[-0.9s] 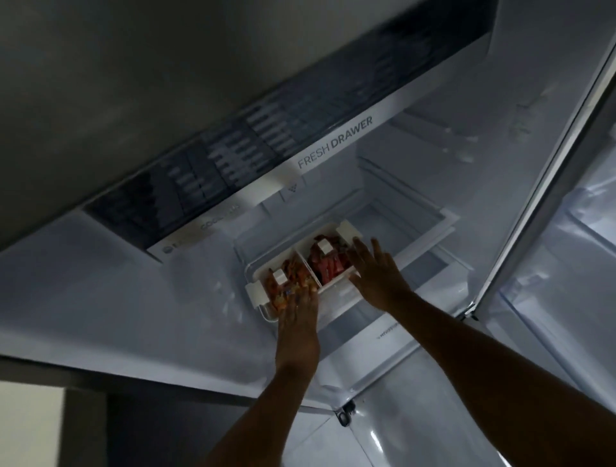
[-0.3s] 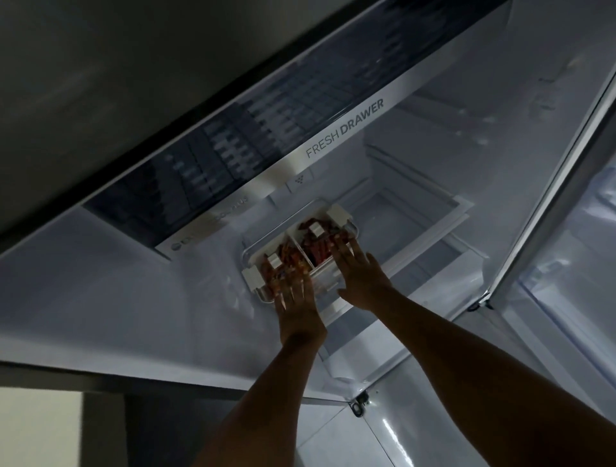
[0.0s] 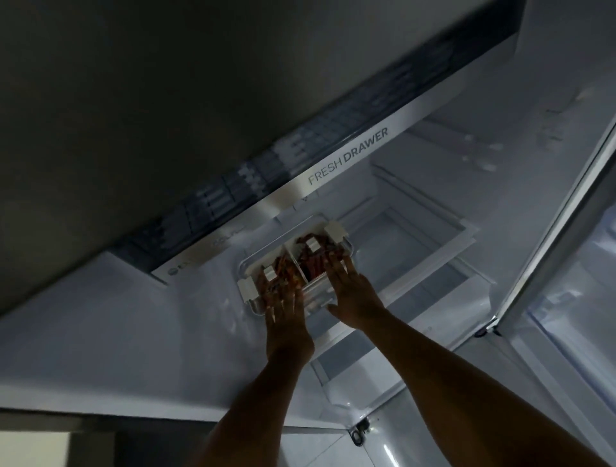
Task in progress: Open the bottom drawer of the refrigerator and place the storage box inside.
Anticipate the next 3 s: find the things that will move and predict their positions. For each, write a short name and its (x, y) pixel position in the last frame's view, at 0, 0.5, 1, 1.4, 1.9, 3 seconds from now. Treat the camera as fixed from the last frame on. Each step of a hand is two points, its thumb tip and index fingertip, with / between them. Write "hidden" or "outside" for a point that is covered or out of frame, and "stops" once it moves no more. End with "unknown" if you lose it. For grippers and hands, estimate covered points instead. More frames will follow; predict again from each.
lower refrigerator door: (573, 308) (573, 308) (573, 308) (573, 308) outside (576, 350)
left hand: (300, 324)/(294, 284) (348, 371)/(336, 337) unknown
right hand: (326, 305)/(329, 259) (399, 356)/(407, 304) unknown

